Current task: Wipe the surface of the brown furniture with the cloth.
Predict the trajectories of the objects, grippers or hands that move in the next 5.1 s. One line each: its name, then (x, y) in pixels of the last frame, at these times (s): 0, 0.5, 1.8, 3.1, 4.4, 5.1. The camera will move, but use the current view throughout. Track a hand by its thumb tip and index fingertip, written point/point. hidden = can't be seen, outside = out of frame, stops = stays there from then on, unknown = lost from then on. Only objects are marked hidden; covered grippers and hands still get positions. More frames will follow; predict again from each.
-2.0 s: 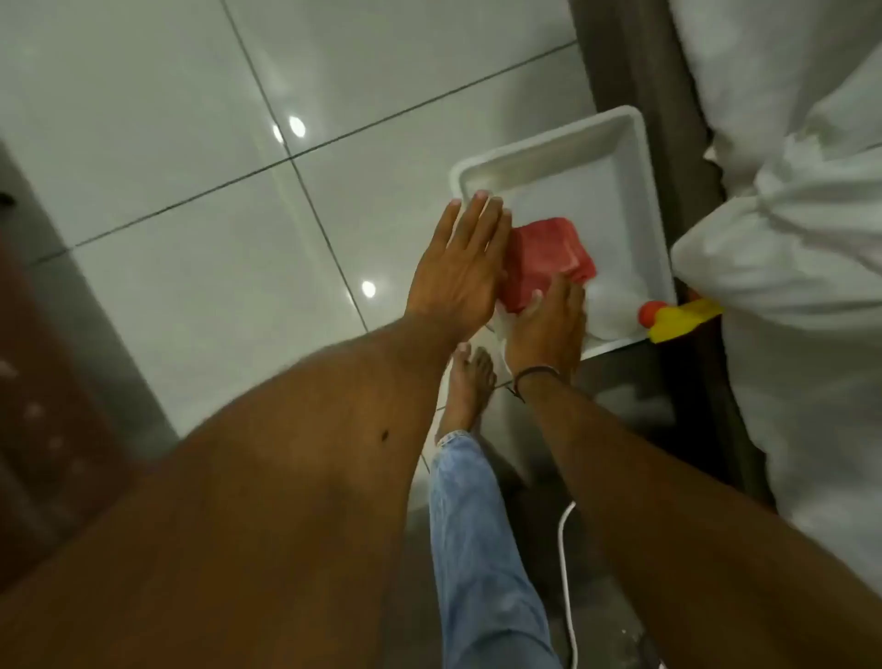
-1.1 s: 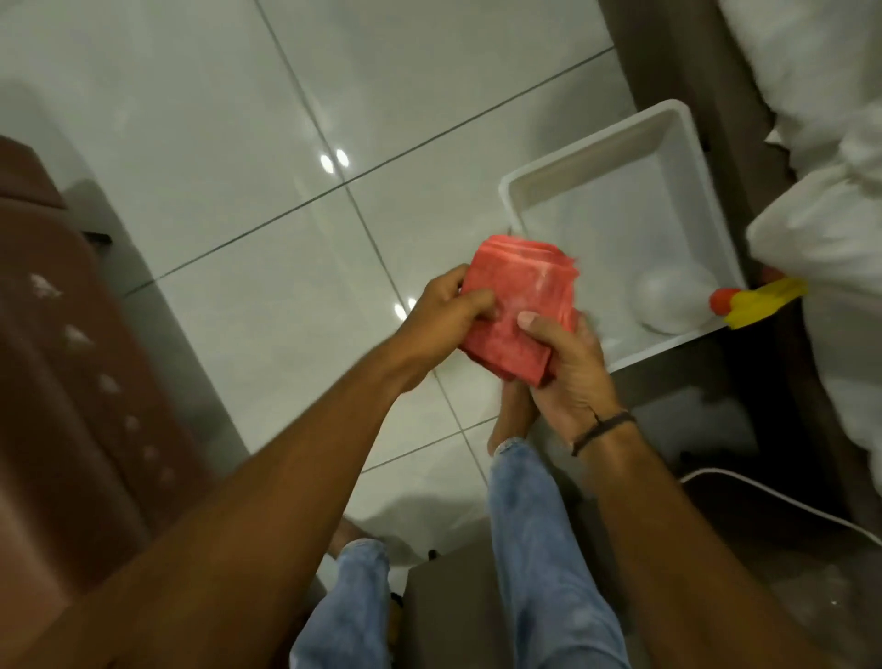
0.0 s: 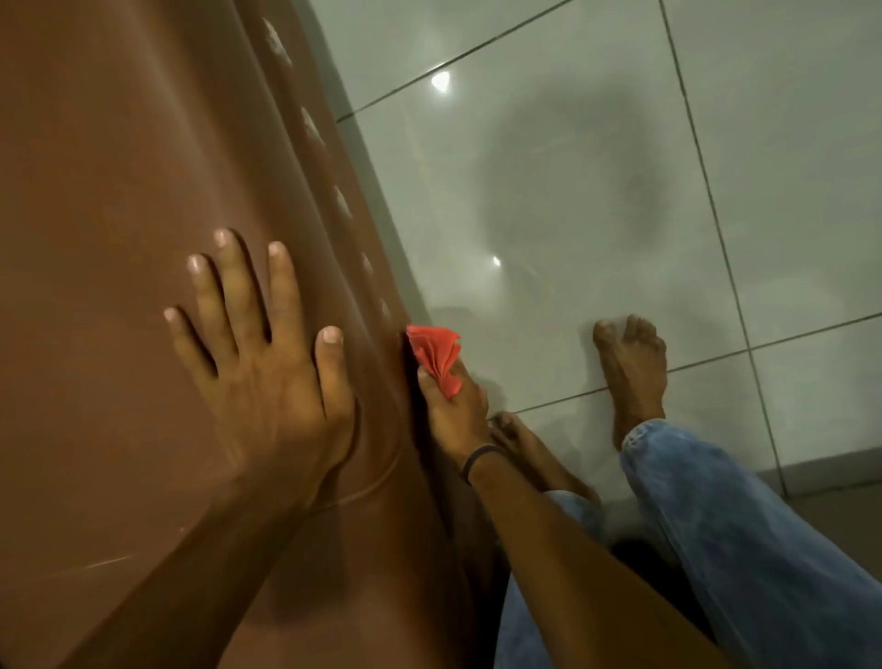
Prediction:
red folded cloth: (436, 355) (413, 347) (390, 250) (368, 179) (312, 37) (270, 4)
left hand: (319, 322)/(258, 246) (322, 325)/(259, 248) (197, 114)/(119, 7) (231, 86)/outside (232, 90)/outside outside
right hand: (446, 358)/(453, 348) (383, 356)/(388, 324) (371, 254)/(366, 237) (348, 171)/(349, 159) (286, 30)/(293, 35) (234, 12)/(238, 14)

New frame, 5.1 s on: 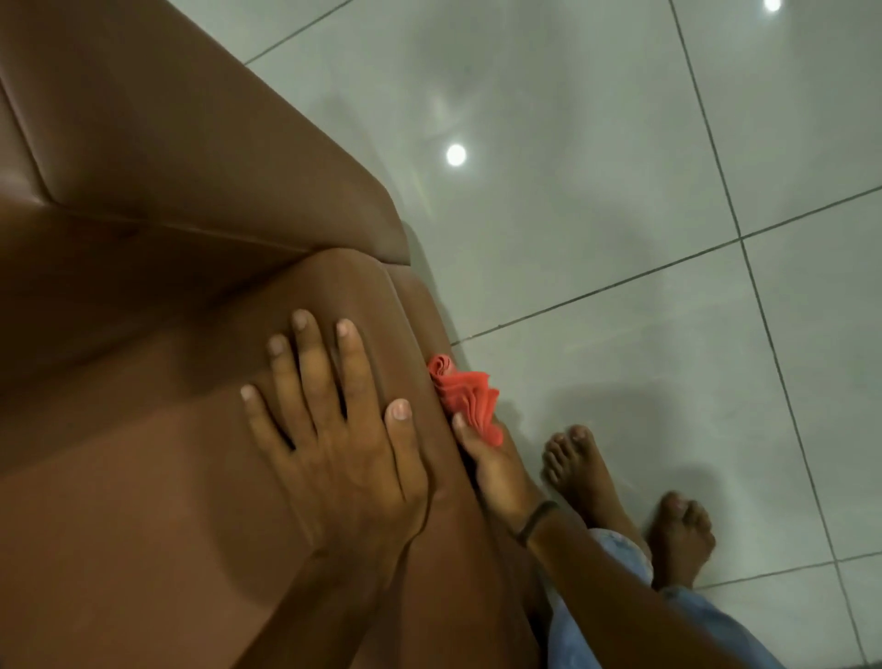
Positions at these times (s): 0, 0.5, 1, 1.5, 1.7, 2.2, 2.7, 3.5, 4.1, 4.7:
red folded cloth: (467, 396) (414, 268) (422, 249) (459, 384) (452, 331) (460, 368) (503, 496) (547, 597) outside outside
left hand: (390, 400)/(332, 328) (393, 399)/(334, 328) (393, 397)/(335, 328) (394, 396)/(332, 326) (396, 412)/(332, 342) (460, 573)/(399, 515) (505, 656)/(449, 600) outside outside outside
right hand: (445, 419)/(431, 391) (398, 285)/(391, 276) (406, 266)/(404, 265) (438, 399)/(431, 360) (430, 337)/(424, 305) (444, 385)/(436, 356) (482, 524)/(467, 481) (527, 631)/(510, 579) outside/(562, 652) outside

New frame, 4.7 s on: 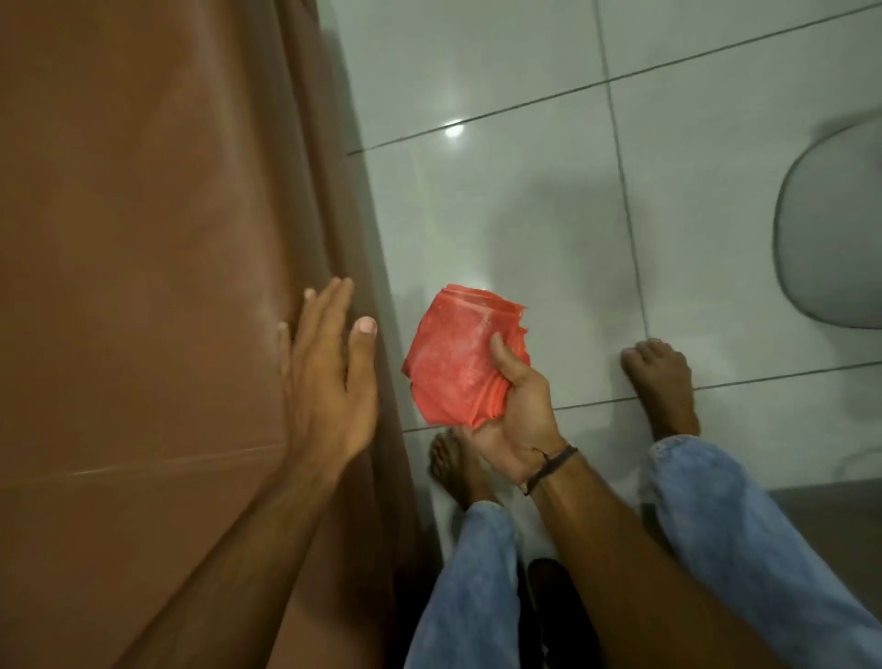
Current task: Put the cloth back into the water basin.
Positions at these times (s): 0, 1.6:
red folded cloth: (463, 356) outside
left hand: (361, 323)/(344, 284) outside
right hand: (489, 338)/(465, 323) outside

